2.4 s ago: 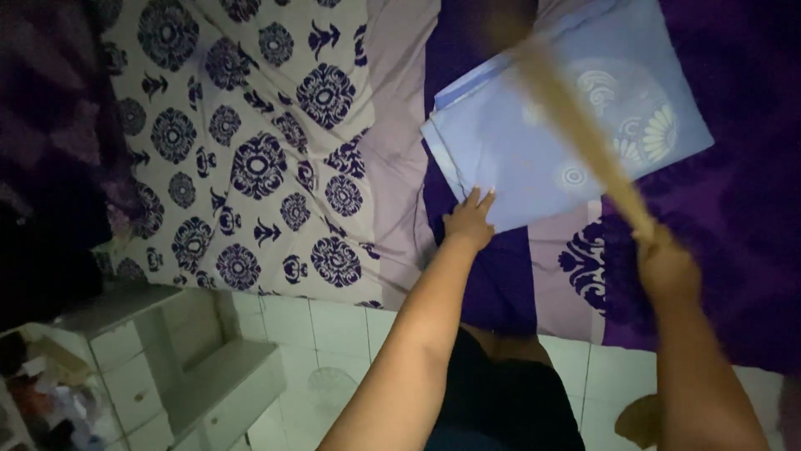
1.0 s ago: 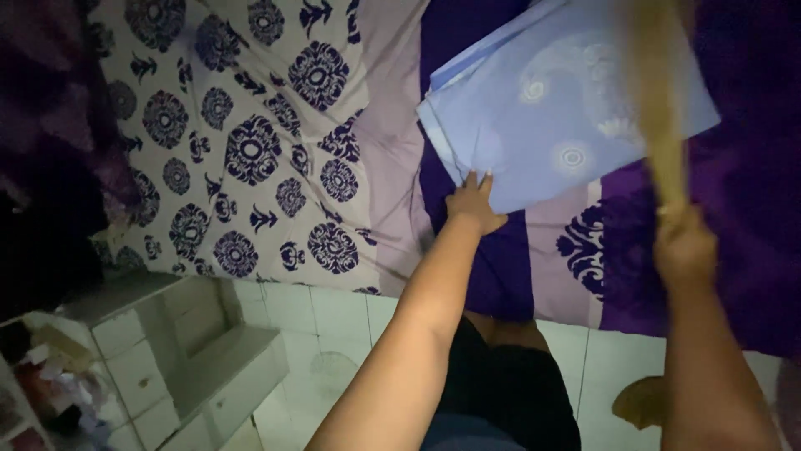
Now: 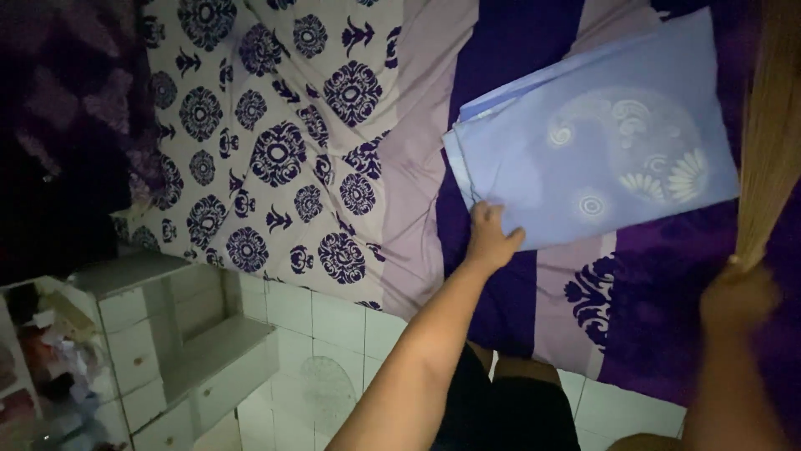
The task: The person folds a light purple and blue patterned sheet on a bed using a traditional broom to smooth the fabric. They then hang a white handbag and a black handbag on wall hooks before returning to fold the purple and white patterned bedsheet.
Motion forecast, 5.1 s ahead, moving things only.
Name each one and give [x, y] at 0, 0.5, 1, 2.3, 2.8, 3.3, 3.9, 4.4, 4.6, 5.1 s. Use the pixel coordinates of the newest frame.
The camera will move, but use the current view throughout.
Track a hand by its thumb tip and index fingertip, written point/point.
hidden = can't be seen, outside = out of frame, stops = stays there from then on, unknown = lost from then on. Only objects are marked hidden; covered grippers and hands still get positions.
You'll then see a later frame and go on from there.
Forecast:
straw stick broom: [770, 125] [740, 147] stops
folded light blue sheet: [595, 140] [581, 157] [539, 225] [161, 184] [31, 99] [20, 65] [33, 83] stops
left hand: [521, 231]/[501, 207] [515, 232]/[497, 225] [478, 301]/[480, 269] [112, 231]/[122, 211] outside [12, 145]/[35, 158] [135, 169]/[140, 158] [252, 236]/[268, 221] [275, 282]/[292, 271] [359, 332]/[378, 328]
right hand: [737, 259]/[753, 272] [576, 248]/[554, 245] [561, 254]/[559, 239] [173, 155]/[171, 150] [1, 69]/[0, 50] [70, 126]/[72, 102] [140, 148]/[158, 138] [301, 241]/[318, 233] [328, 289]/[331, 287] [386, 374]/[392, 363]

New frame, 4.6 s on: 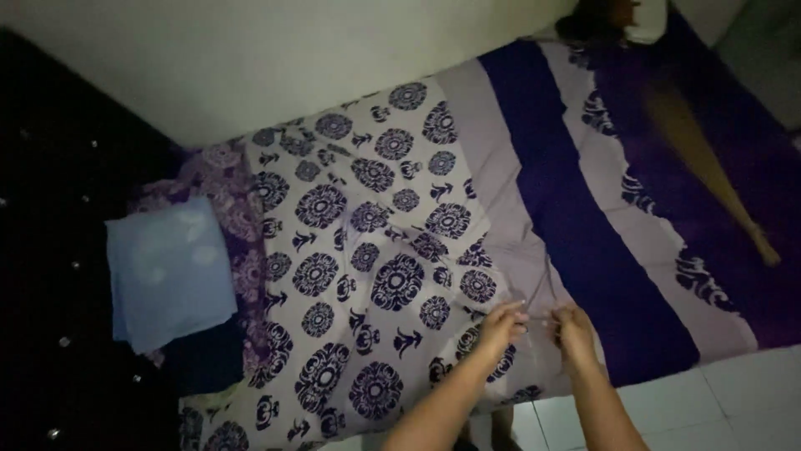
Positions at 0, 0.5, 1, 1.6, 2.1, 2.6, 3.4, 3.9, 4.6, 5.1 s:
white handbag with brown strap: [638, 18] [638, 18] [638, 18] [638, 18] [638, 18] [638, 18] [638, 18] [647, 10] [663, 5] [732, 13]
left hand: [515, 316]/[523, 303] [604, 338]/[611, 335] outside outside outside outside [748, 42]/[745, 33] [653, 44]/[648, 43] [674, 13]/[668, 52] [723, 43]/[699, 65]
right hand: [555, 313]/[555, 311] [659, 353]/[653, 347] outside outside outside outside outside/[786, 10] outside/[651, 1] outside/[649, 5] outside

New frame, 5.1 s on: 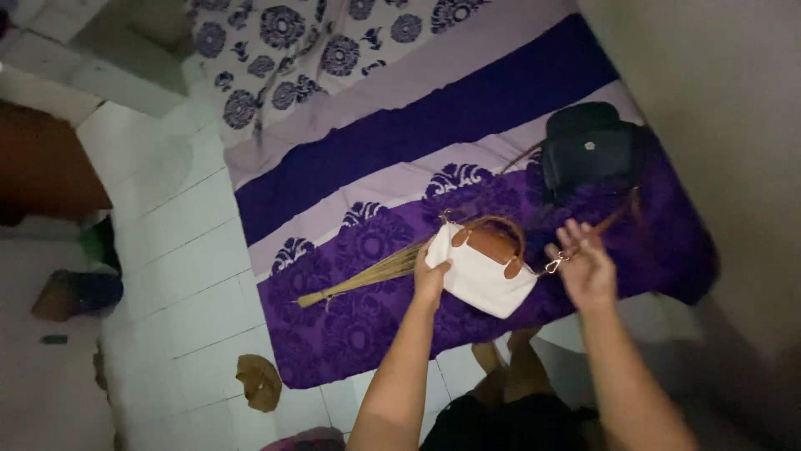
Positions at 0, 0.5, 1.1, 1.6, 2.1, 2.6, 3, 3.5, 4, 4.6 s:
white handbag with brown strap: [484, 266] [461, 278] [483, 275] [481, 309] [482, 290] [458, 277] [444, 233] outside outside hidden
left hand: [452, 259]/[436, 239] [432, 287]/[411, 268] [432, 259]/[405, 234] [466, 254]/[442, 221] [396, 242]/[387, 254] [318, 184]/[340, 193] outside unknown
right hand: [581, 243]/[584, 227] [608, 196]/[602, 182] [474, 238]/[467, 249] [505, 236]/[491, 249] [518, 223]/[497, 235] [499, 203]/[487, 206] [453, 114]/[451, 88] outside unknown

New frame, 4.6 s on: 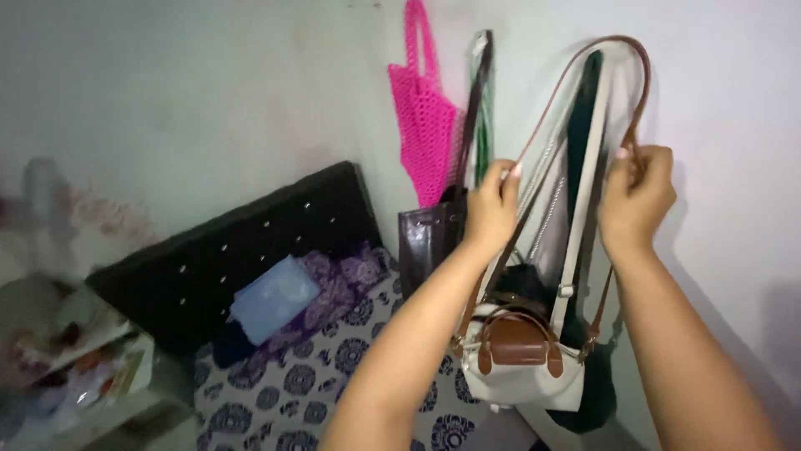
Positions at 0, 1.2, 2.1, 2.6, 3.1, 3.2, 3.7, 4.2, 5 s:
white handbag with brown strap: [522, 363] [524, 350] stops
left hand: [516, 172]/[516, 172] [558, 336]/[553, 308] outside outside outside outside outside outside [641, 437]/[629, 420]
right hand: [628, 155]/[631, 162] [655, 352]/[655, 348] outside outside outside outside outside outside outside

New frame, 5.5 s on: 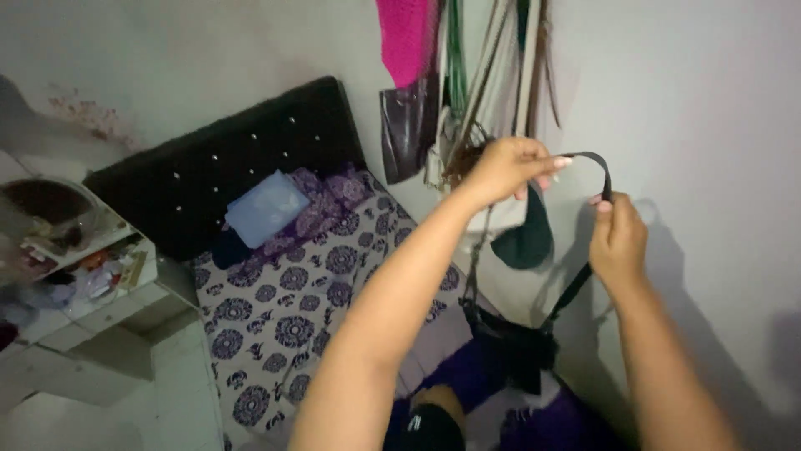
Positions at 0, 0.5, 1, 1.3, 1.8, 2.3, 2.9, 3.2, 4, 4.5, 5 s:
black handbag: [511, 348] [498, 255] [537, 184] [532, 198] [525, 219] [520, 236] [520, 236] [520, 236] hidden hidden hidden
left hand: [561, 163]/[554, 173] [480, 13]/[490, 8] outside outside [524, 88]/[518, 85] [604, 234]/[619, 205] [646, 341]/[639, 305] [601, 350]/[594, 318] outside/[420, 435] outside outside
right hand: [608, 199]/[596, 201] [582, 46]/[586, 57] outside outside [563, 83]/[560, 82] [643, 235]/[639, 225] [717, 298]/[712, 279] [722, 316]/[712, 290] [465, 449]/[456, 432] outside outside

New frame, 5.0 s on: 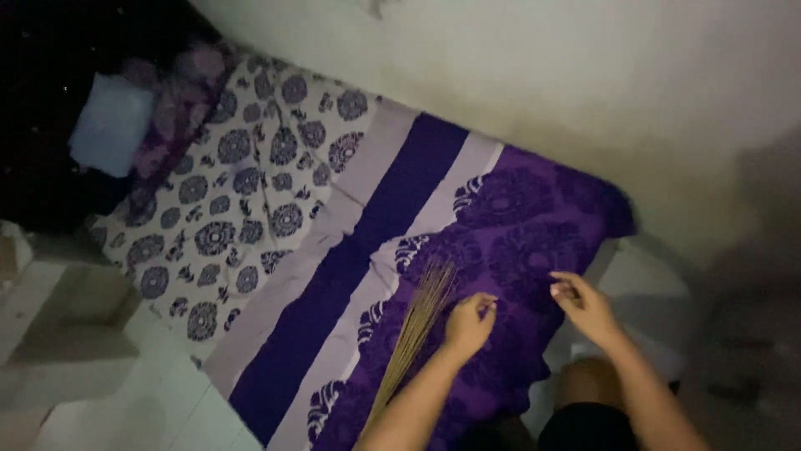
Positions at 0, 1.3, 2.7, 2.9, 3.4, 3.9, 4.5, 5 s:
purple and white patterned bedsheet on mattress: [307, 232] [344, 220] [466, 187] [462, 189] [462, 193] [458, 197] [449, 206] [448, 209]
left hand: [494, 307]/[495, 302] [533, 209]/[516, 206] [611, 228]/[605, 232] [631, 249]/[630, 247] [638, 255]/[642, 252] [637, 251]/[638, 246] [628, 240]/[635, 235] [626, 243]/[636, 230]
right hand: [553, 292]/[553, 275] [581, 189]/[609, 202] [627, 215]/[628, 209] [615, 224]/[613, 225] [611, 243]/[612, 245] [598, 249]/[595, 255] [592, 233]/[595, 240] [610, 253]/[622, 246]

